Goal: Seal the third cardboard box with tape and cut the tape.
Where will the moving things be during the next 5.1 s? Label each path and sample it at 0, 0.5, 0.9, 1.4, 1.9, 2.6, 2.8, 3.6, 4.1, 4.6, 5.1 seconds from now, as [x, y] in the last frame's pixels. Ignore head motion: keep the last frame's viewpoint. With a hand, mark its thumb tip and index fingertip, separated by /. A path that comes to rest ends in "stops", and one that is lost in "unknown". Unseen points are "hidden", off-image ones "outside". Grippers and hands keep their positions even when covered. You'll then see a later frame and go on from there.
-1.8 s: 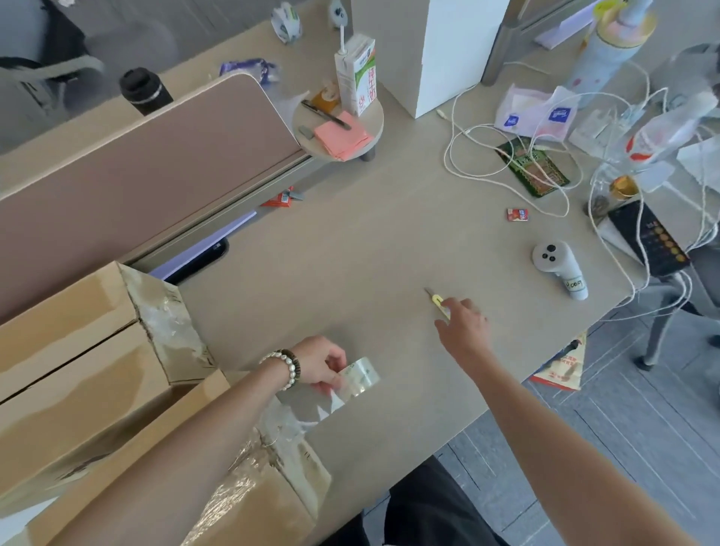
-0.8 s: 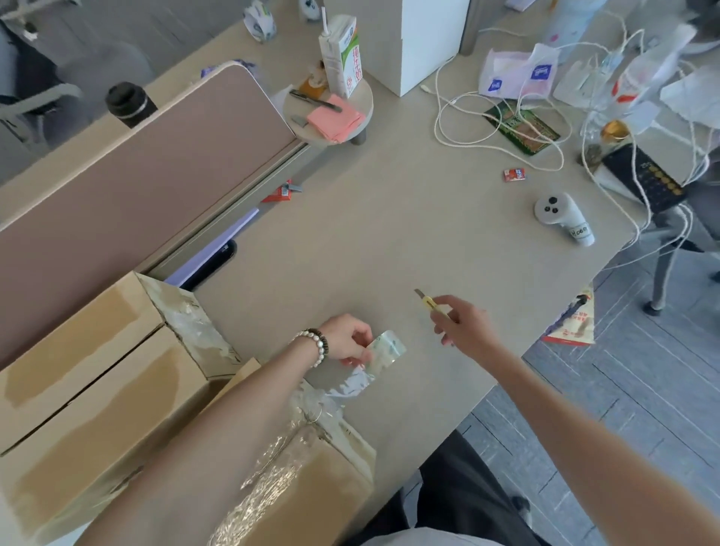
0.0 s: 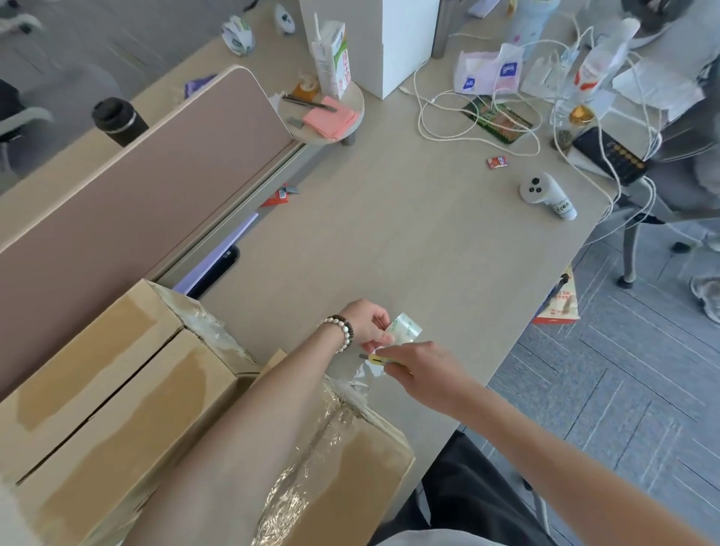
clear packing tape roll: [403, 330] [402, 329] [401, 329] [401, 330] [402, 329] [404, 330] [405, 332] [406, 328] [405, 322] [408, 321] [404, 309]
yellow utility knife: [380, 360] [376, 361] [371, 363] [371, 364] [375, 363] [394, 376] [407, 365] [433, 293] [432, 290] [426, 280] hidden
left hand: [389, 341]/[385, 333] [387, 339]/[384, 332] [388, 342]/[385, 335] [387, 343]/[384, 336] [384, 341]/[384, 336] [394, 337]/[391, 331] [391, 339]/[388, 333] [396, 334]/[393, 330] [395, 329]/[396, 326] [390, 330]/[383, 317] [364, 324]/[359, 314]
right hand: [388, 362]/[371, 350] [384, 357]/[366, 348] [378, 360]/[362, 348] [380, 363]/[362, 352] [384, 358]/[366, 354] [402, 373]/[390, 365] [418, 367]/[415, 368] [444, 304]/[442, 299] [439, 300]/[443, 291] [399, 324]/[405, 320] [393, 311]/[416, 306]

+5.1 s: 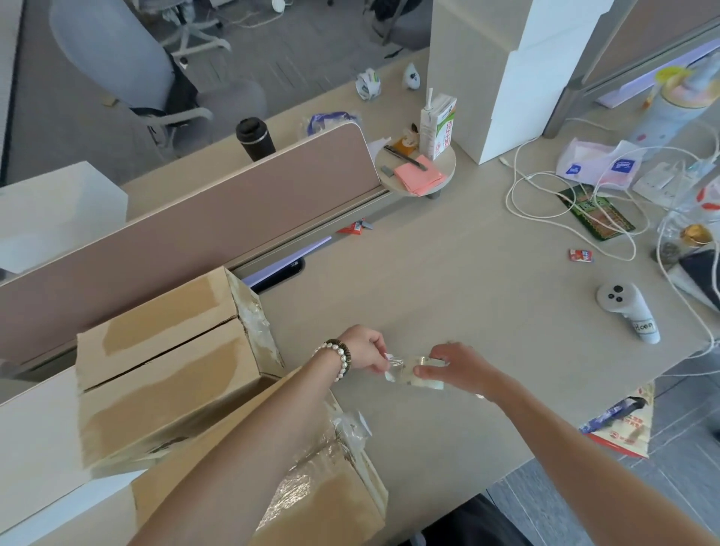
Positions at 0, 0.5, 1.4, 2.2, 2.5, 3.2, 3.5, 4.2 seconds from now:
clear packing tape roll: [425, 373] [389, 331] [335, 203] [328, 191] stops
left hand: [384, 372]/[382, 361] [346, 303]/[344, 301] [318, 157]/[310, 157] [316, 148]/[297, 134] [316, 160]/[301, 156] [313, 166]/[300, 138] [298, 208]/[286, 173] [358, 473]/[310, 391]
right hand: [415, 371]/[440, 374] [384, 326]/[410, 345] [340, 201]/[354, 220] [333, 186]/[348, 205] [332, 186]/[349, 206] [327, 186]/[333, 198] [341, 219]/[346, 212] [358, 410]/[365, 417]

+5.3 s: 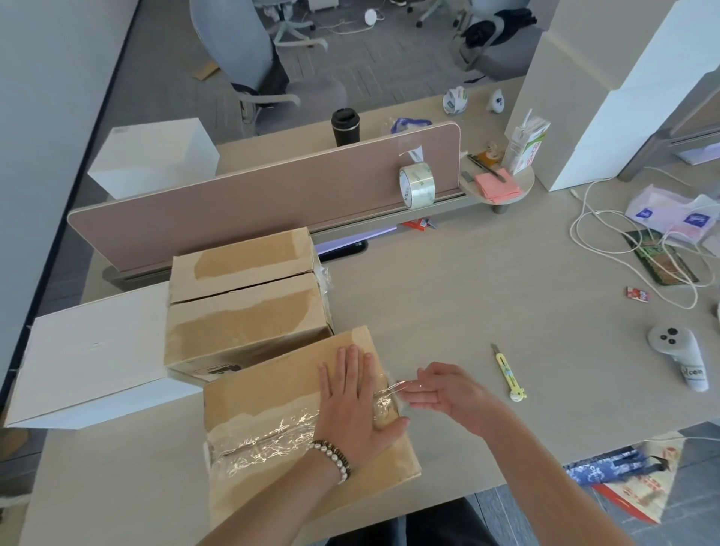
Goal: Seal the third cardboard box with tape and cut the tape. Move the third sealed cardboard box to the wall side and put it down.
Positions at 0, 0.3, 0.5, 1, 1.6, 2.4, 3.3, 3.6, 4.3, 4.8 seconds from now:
taped brown cardboard box: [306, 428] [306, 428] [306, 428] [306, 428] [306, 428] [306, 428] [329, 407] [325, 401] [301, 452] [240, 496]
left hand: [405, 418]/[365, 360] [405, 416]/[366, 360] [405, 416]/[365, 359] [406, 418]/[365, 358] [406, 415]/[364, 358] [405, 418]/[364, 359] [270, 518]/[194, 456] outside/[222, 489] outside outside
right hand: [414, 375]/[420, 383] [414, 372]/[414, 382] [415, 372]/[420, 380] [412, 381]/[414, 386] [395, 387]/[403, 396] [400, 396]/[387, 391] [367, 486]/[399, 400] [376, 516]/[391, 401] outside/[362, 479] outside/[258, 529]

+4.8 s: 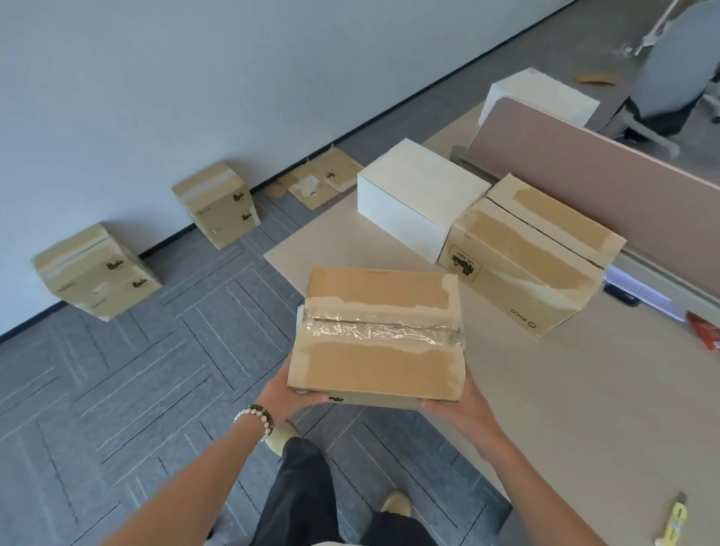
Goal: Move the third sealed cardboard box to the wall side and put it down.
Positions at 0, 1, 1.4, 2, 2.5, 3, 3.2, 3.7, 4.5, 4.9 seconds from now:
taped brown cardboard box: [379, 335] [166, 241] [44, 231] outside outside [16, 211] [25, 218] [42, 233] stops
left hand: [332, 400]/[315, 350] [139, 307]/[130, 286] [31, 297]/[13, 282] outside outside [4, 252]/outside [14, 258]/[1, 252] [36, 272]/[23, 268] [28, 280]/[21, 281] [4, 238]/[3, 238]
right hand: [415, 406]/[444, 350] [202, 274]/[210, 245] [95, 247]/[96, 225] [7, 184]/[22, 171] [18, 190]/[19, 174] [57, 224]/[61, 210] [65, 230]/[68, 216] [81, 243]/[82, 229] [74, 235]/[88, 219] [44, 203]/[57, 197]

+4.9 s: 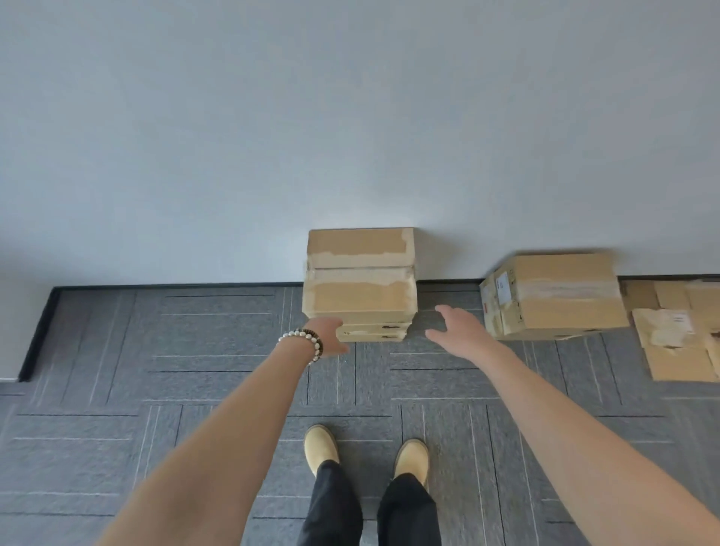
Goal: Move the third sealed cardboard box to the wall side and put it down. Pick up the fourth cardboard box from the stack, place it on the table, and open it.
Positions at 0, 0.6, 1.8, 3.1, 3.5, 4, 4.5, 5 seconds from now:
left hand: [346, 347]/[339, 321] outside/[604, 478] unknown
right hand: [427, 330]/[439, 304] outside unknown

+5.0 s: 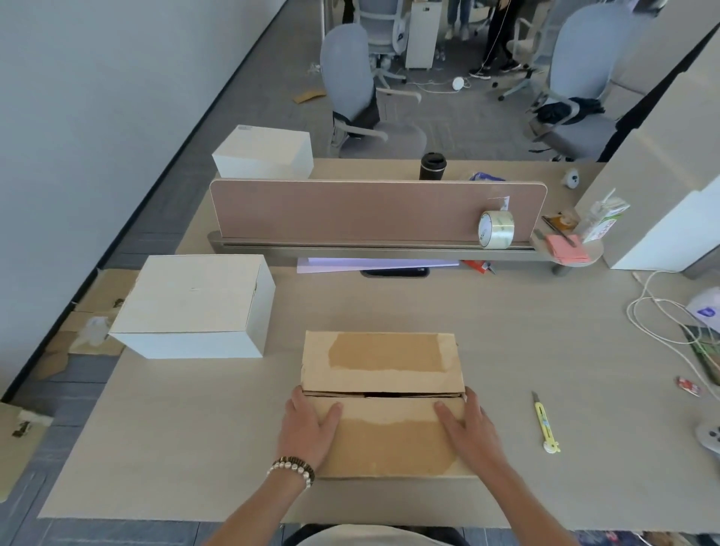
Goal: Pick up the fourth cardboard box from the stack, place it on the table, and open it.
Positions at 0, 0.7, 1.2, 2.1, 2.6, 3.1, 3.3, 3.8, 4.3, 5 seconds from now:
untaped brown cardboard box: [384, 402] [384, 408] [388, 420] [388, 431] [390, 440] [389, 441] [389, 438] [392, 420] [388, 399] [385, 392]
left hand: [339, 403]/[302, 387] [308, 423]/[302, 431] [306, 447]/[318, 442] [345, 504]/[334, 431] [342, 515]/[332, 442] [342, 464]/[329, 411] [339, 452]/[321, 402] [336, 373]/[311, 335] [332, 336]/[315, 320] [333, 333]/[317, 316]
right hand: [438, 402]/[460, 387] [455, 435]/[466, 414] [499, 428]/[471, 434] [454, 498]/[457, 421] [455, 511]/[459, 433] [447, 449]/[455, 412] [444, 441]/[452, 403] [431, 371]/[445, 333] [426, 333]/[430, 318] [426, 334]/[432, 318]

